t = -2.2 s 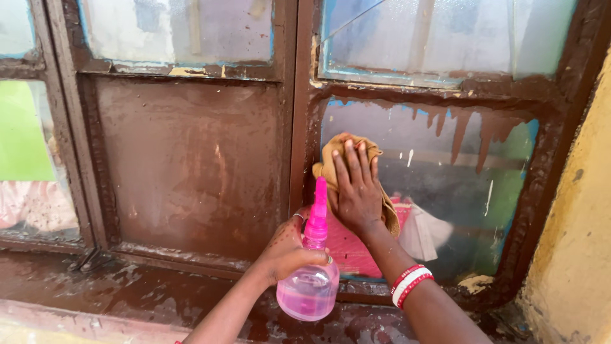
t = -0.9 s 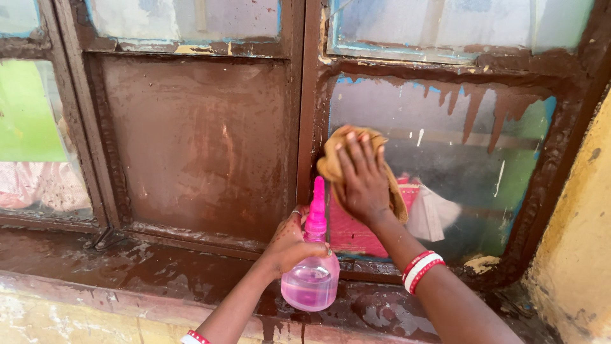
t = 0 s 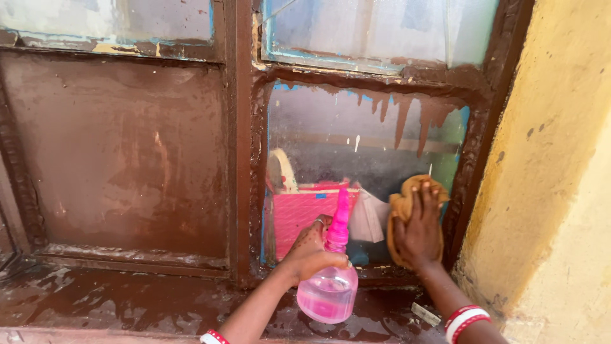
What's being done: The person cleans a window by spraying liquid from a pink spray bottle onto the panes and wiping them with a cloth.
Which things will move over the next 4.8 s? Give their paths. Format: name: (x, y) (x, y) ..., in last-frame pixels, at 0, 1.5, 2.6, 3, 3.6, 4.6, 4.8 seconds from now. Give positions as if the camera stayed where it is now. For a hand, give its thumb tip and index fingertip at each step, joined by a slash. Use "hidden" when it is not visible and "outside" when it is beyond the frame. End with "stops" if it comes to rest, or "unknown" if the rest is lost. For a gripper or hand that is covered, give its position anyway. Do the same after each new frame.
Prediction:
pink spray bottle: (329, 276) (338, 251) (358, 255) (310, 258) (212, 242) (184, 196) (189, 182)
tan cloth: (417, 215) (367, 232) (444, 187) (372, 206) (259, 128) (251, 119) (251, 90)
left hand: (344, 261)/(338, 228) (356, 240)/(352, 202) (373, 242)/(365, 202) (322, 244)/(317, 206) (222, 223)/(220, 179) (192, 175)/(201, 131) (196, 164)/(202, 123)
right hand: (395, 212)/(418, 186) (320, 234)/(324, 204) (423, 179)/(450, 157) (349, 207)/(371, 180) (237, 127)/(257, 90) (234, 122)/(240, 77) (233, 91)/(242, 45)

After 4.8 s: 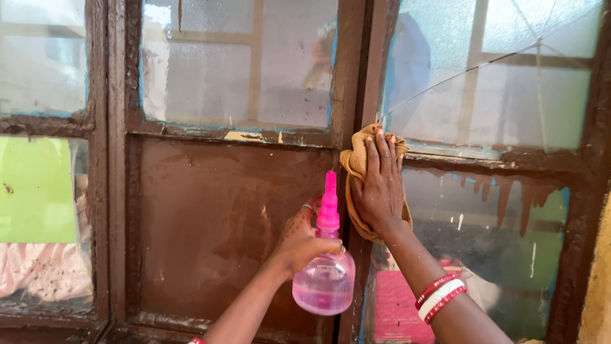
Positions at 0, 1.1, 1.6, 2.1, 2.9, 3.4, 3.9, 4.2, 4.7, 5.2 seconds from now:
pink spray bottle: (325, 264) (267, 231) (211, 205) (220, 189) (201, 182) (205, 157) (153, 157) (129, 163) (164, 165) (164, 160)
tan cloth: (374, 175) (351, 153) (299, 144) (310, 133) (304, 159) (297, 102) (281, 85) (217, 94) (245, 99) (295, 96)
left hand: (338, 247)/(329, 205) (277, 218)/(278, 176) (221, 188)/(224, 155) (227, 172)/(233, 147) (206, 167)/(213, 137) (211, 140)/(221, 102) (158, 138)/(172, 101) (136, 146)/(147, 106) (169, 145)/(174, 108) (174, 144)/(179, 103)
right hand: (355, 175)/(371, 138) (330, 144)/(339, 115) (276, 133)/(299, 108) (294, 124)/(309, 94) (303, 135)/(311, 114) (269, 102)/(286, 64) (255, 62)/(282, 39) (187, 91)/(197, 58) (219, 102)/(221, 67) (270, 80)/(294, 54)

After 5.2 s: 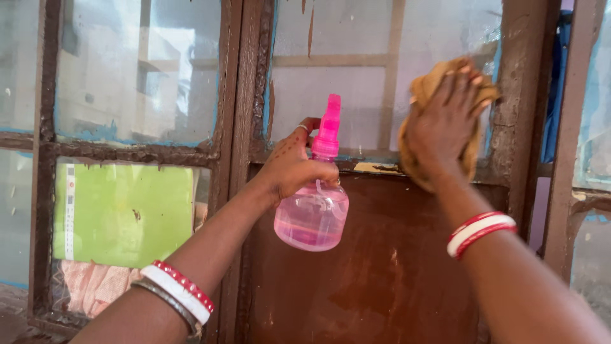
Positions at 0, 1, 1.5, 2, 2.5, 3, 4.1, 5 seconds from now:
pink spray bottle: (314, 196) (301, 185) (311, 180) (315, 177) (271, 176) (273, 182) (420, 184) (364, 190)
tan cloth: (444, 119) (412, 141) (407, 143) (444, 124) (337, 87) (322, 122) (502, 131) (463, 118)
left hand: (333, 178)/(328, 130) (316, 167)/(313, 123) (323, 160)/(327, 120) (327, 157)/(329, 125) (281, 158)/(284, 124) (281, 162)/(284, 117) (437, 160)/(438, 125) (375, 170)/(377, 130)
right hand: (413, 102)/(447, 71) (382, 121)/(417, 93) (380, 137)/(399, 100) (418, 102)/(458, 74) (310, 81)/(327, 45) (303, 133)/(299, 97) (472, 111)/(495, 75) (436, 96)/(472, 64)

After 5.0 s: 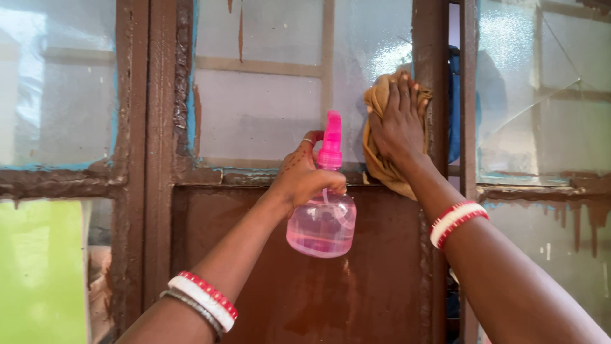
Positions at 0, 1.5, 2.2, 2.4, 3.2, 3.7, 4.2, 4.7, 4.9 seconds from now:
pink spray bottle: (324, 205) (280, 273) (297, 302) (284, 307) (289, 321) (207, 340) outside outside outside
tan cloth: (393, 129) (345, 198) (396, 213) (375, 211) (402, 244) (288, 238) (227, 292) (170, 174) (171, 218)
left hand: (338, 184)/(329, 143) (295, 249)/(285, 195) (309, 279)/(299, 224) (297, 286)/(289, 230) (302, 299)/(295, 243) (222, 315)/(219, 255) (159, 330)/(156, 255) (122, 328)/(125, 251) (114, 328)/(117, 254)
right hand: (371, 109)/(396, 82) (323, 195)/(337, 164) (378, 208)/(388, 175) (352, 205)/(374, 173) (387, 247)/(400, 209) (268, 242)/(284, 203) (207, 315)/(189, 284) (148, 191)/(133, 141) (141, 242)/(133, 202)

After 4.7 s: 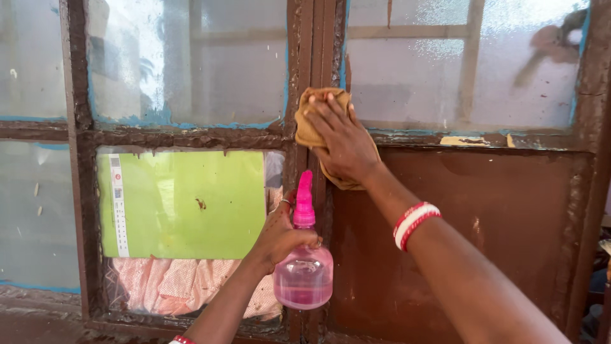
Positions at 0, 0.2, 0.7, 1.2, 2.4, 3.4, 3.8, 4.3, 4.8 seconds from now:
pink spray bottle: (304, 259) (296, 262) (292, 284) (290, 296) (346, 307) (426, 314) (420, 299) (488, 321) (482, 312)
tan cloth: (332, 134) (331, 169) (336, 171) (336, 231) (380, 216) (491, 246) (411, 243) (560, 202) (496, 241)
left hand: (312, 242)/(298, 192) (307, 241)/(293, 193) (306, 267)/(296, 216) (305, 280)/(294, 224) (360, 287)/(344, 237) (445, 298)/(427, 246) (440, 280)/(418, 227) (509, 303)/(489, 252) (499, 292)/(471, 243)
right hand: (315, 147)/(307, 107) (309, 186)/(305, 155) (329, 189)/(306, 162) (328, 248)/(310, 219) (362, 238)/(351, 207) (472, 250)/(476, 222) (390, 264)/(383, 245) (547, 205)/(541, 173) (479, 255)/(482, 226)

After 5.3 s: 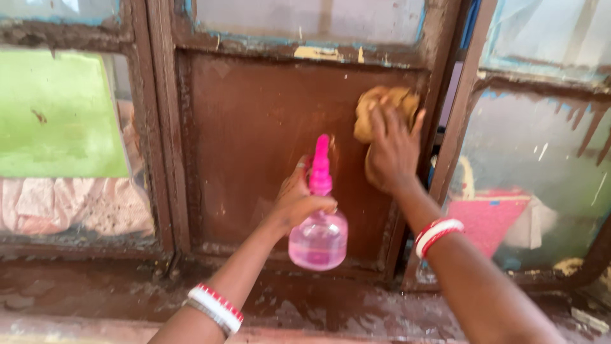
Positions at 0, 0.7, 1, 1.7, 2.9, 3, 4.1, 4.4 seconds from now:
pink spray bottle: (318, 222) (281, 215) (244, 215) (222, 221) (183, 235) (187, 233) (230, 192) (206, 178)
tan cloth: (386, 126) (378, 153) (344, 109) (270, 166) (242, 176) (247, 188) (338, 106) (252, 113)
left hand: (330, 205)/(316, 158) (294, 199)/(293, 152) (256, 198)/(256, 155) (232, 201)/(230, 155) (196, 217)/(194, 171) (199, 216)/(198, 169) (241, 175)/(242, 129) (216, 158)/(216, 122)
right hand: (381, 137)/(374, 106) (365, 167)/(376, 137) (330, 120)/(343, 85) (256, 190)/(244, 166) (234, 198)/(214, 175) (227, 211)/(213, 189) (324, 109)/(338, 77) (235, 132)/(234, 105)

